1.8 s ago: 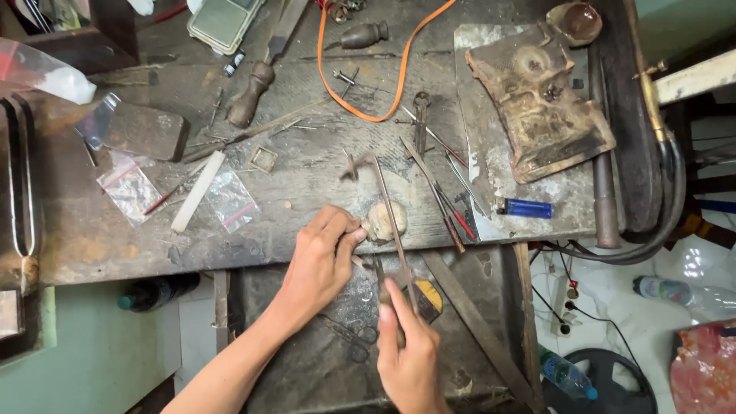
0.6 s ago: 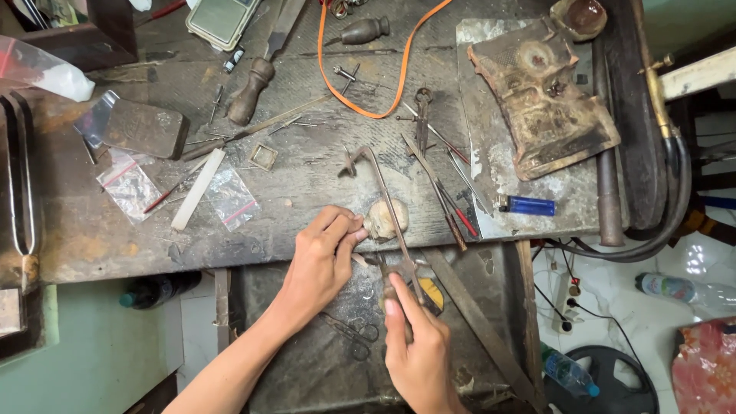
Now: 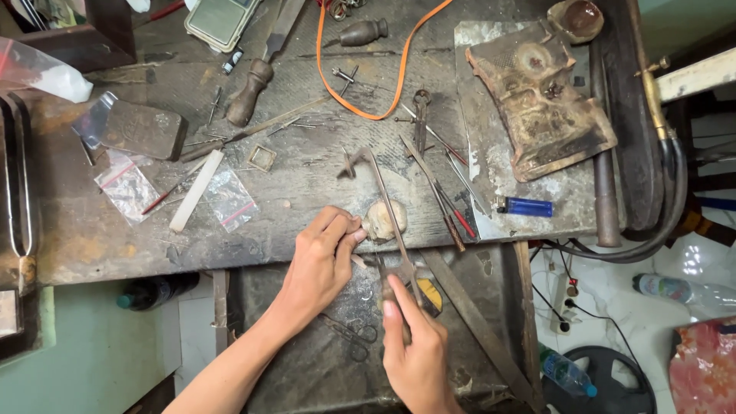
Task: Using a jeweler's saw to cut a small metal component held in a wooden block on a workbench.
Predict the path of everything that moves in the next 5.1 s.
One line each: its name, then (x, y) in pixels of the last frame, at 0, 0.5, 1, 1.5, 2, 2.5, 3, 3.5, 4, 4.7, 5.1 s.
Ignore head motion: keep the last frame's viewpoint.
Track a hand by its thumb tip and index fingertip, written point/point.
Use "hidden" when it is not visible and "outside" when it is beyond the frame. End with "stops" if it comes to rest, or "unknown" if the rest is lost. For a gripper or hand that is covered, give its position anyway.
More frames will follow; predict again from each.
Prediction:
jeweler's saw: (397, 231) (404, 265) (408, 265) (405, 260) (398, 244) (410, 267) (399, 236) (404, 261) (398, 238) (398, 260) (403, 272)
right hand: (388, 309)/(390, 278) (393, 340)/(397, 311) (397, 342)/(401, 312) (393, 338)/(398, 309) (385, 322)/(392, 289) (394, 343)/(398, 314) (390, 313)/(394, 281) (396, 341)/(399, 311) (388, 317)/(393, 288) (383, 331)/(388, 304) (386, 342)/(392, 317)

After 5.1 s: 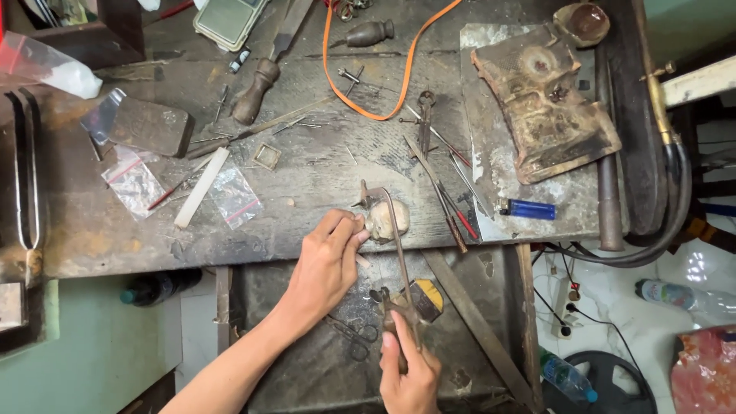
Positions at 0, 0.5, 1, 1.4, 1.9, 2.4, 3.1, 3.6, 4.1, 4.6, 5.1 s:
jeweler's saw: (405, 271) (401, 266) (403, 263) (480, 249) (485, 250) (490, 253) (488, 260) (430, 265) (393, 277) (439, 263) (449, 258)
small silver ring: (368, 224) (369, 227) (368, 226) (367, 225) (366, 226) (346, 231) (342, 229) (342, 229) (342, 229) (342, 229) (366, 226)
white wax stick: (202, 187) (202, 187) (202, 187) (202, 187) (202, 187) (202, 187) (208, 181) (311, 242) (331, 260) (203, 193) (205, 192)
left hand: (361, 230)/(359, 238) (361, 232)/(358, 241) (361, 231)/(355, 244) (362, 231)/(359, 231) (365, 234)/(363, 219) (342, 234)/(349, 222) (234, 205)/(222, 190) (297, 261)/(311, 239) (320, 266)/(338, 246) (273, 216)/(261, 192) (364, 234)/(370, 219)
right hand: (386, 341)/(393, 315) (382, 338)/(389, 311) (382, 333)/(388, 305) (430, 324)/(440, 301) (434, 321)/(444, 300) (437, 323)/(450, 301) (438, 326)/(448, 305) (410, 337)/(416, 315) (396, 345)/(400, 323) (415, 336)/(424, 312) (417, 334)/(429, 307)

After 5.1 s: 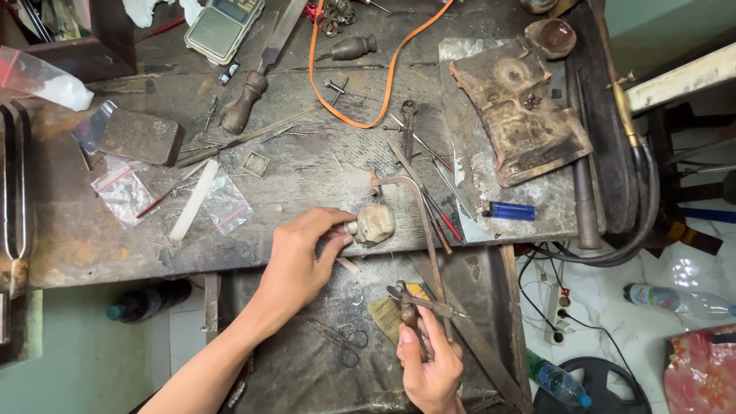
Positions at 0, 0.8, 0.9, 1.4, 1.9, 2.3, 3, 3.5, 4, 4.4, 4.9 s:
jeweler's saw: (434, 259) (386, 229) (384, 227) (381, 233) (385, 248) (382, 236) (386, 248) (388, 248) (389, 260) (395, 266) (389, 249)
left hand: (349, 236)/(355, 221) (347, 234)/(349, 231) (347, 232)/(350, 229) (343, 233)/(349, 229) (341, 230)/(349, 232) (342, 231)/(348, 233) (342, 230)/(347, 237) (345, 230)/(344, 238) (346, 231)/(341, 241) (344, 233)/(347, 233) (344, 232)/(340, 243)
right hand: (404, 334)/(416, 308) (378, 300)/(379, 273) (377, 297)/(377, 272) (372, 308)/(374, 280) (378, 325)/(381, 296) (376, 312)/(376, 282) (378, 327)/(380, 296) (380, 325)/(381, 295) (380, 337)/(383, 306) (386, 341)/(387, 314) (381, 327)/(382, 296)

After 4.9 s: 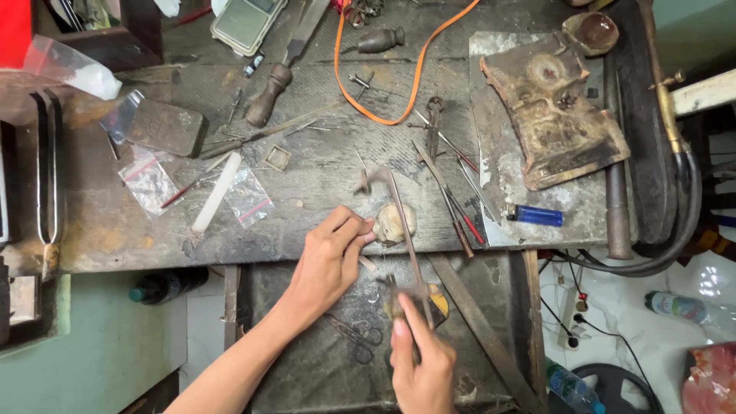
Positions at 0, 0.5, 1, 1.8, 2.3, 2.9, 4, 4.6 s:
jeweler's saw: (411, 251) (414, 258) (418, 270) (417, 269) (408, 238) (413, 271) (412, 261) (418, 267)
left hand: (366, 232)/(361, 243) (366, 229)/(361, 243) (369, 233)/(372, 228) (368, 231)/(368, 236) (368, 231)/(365, 239) (371, 231)/(367, 231) (369, 231)/(366, 239) (370, 234)/(370, 227)
right hand: (399, 330)/(401, 298) (400, 336)/(402, 305) (403, 345)/(406, 317) (404, 345)/(406, 316) (395, 314)/(397, 283) (401, 345)/(404, 317) (397, 338)/(400, 307) (404, 344)/(407, 314)

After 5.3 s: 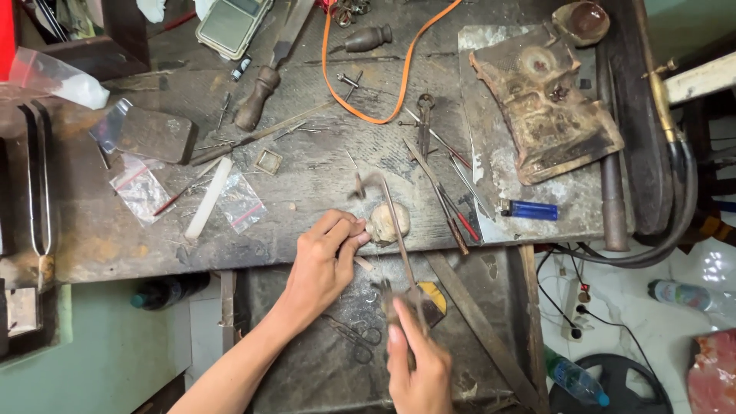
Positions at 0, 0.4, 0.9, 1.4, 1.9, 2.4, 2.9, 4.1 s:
jeweler's saw: (405, 255) (409, 265) (405, 246) (413, 268) (402, 238) (406, 261) (406, 246) (403, 264)
right hand: (394, 335)/(396, 302) (398, 344)/(400, 313) (392, 323)/(396, 292) (402, 345)/(403, 315) (397, 313)/(395, 281) (398, 341)/(401, 307) (395, 322)/(397, 290) (389, 339)/(393, 310)

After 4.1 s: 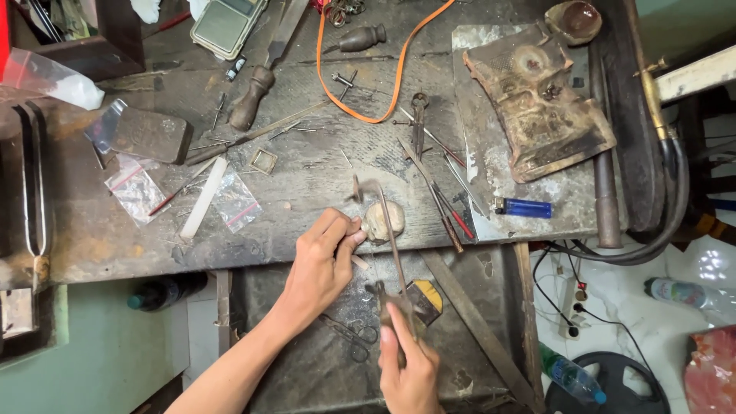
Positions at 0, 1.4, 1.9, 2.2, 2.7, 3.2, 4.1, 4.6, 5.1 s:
jeweler's saw: (398, 262) (462, 244) (467, 244) (461, 246) (452, 252) (388, 273) (436, 252) (427, 246) (412, 235)
small silver ring: (365, 227) (360, 223) (346, 219) (345, 221) (345, 221) (345, 221) (358, 225) stops
white wax stick: (205, 198) (205, 198) (205, 198) (205, 198) (211, 196) (359, 294) (194, 194) stops
left hand: (357, 231)/(353, 243) (356, 234)/(347, 206) (350, 237)/(347, 223) (275, 203)/(272, 183) (202, 209)/(205, 193) (363, 297)/(375, 286) (353, 233)/(356, 214) (364, 237)/(363, 223) (357, 234)/(365, 210)
right hand: (385, 338)/(388, 308) (433, 315)/(442, 292) (434, 317)/(445, 295) (431, 322)/(441, 300) (423, 327)/(434, 303) (400, 340)/(405, 322) (418, 326)/(428, 305) (412, 330)/(420, 301) (399, 315)/(407, 285)

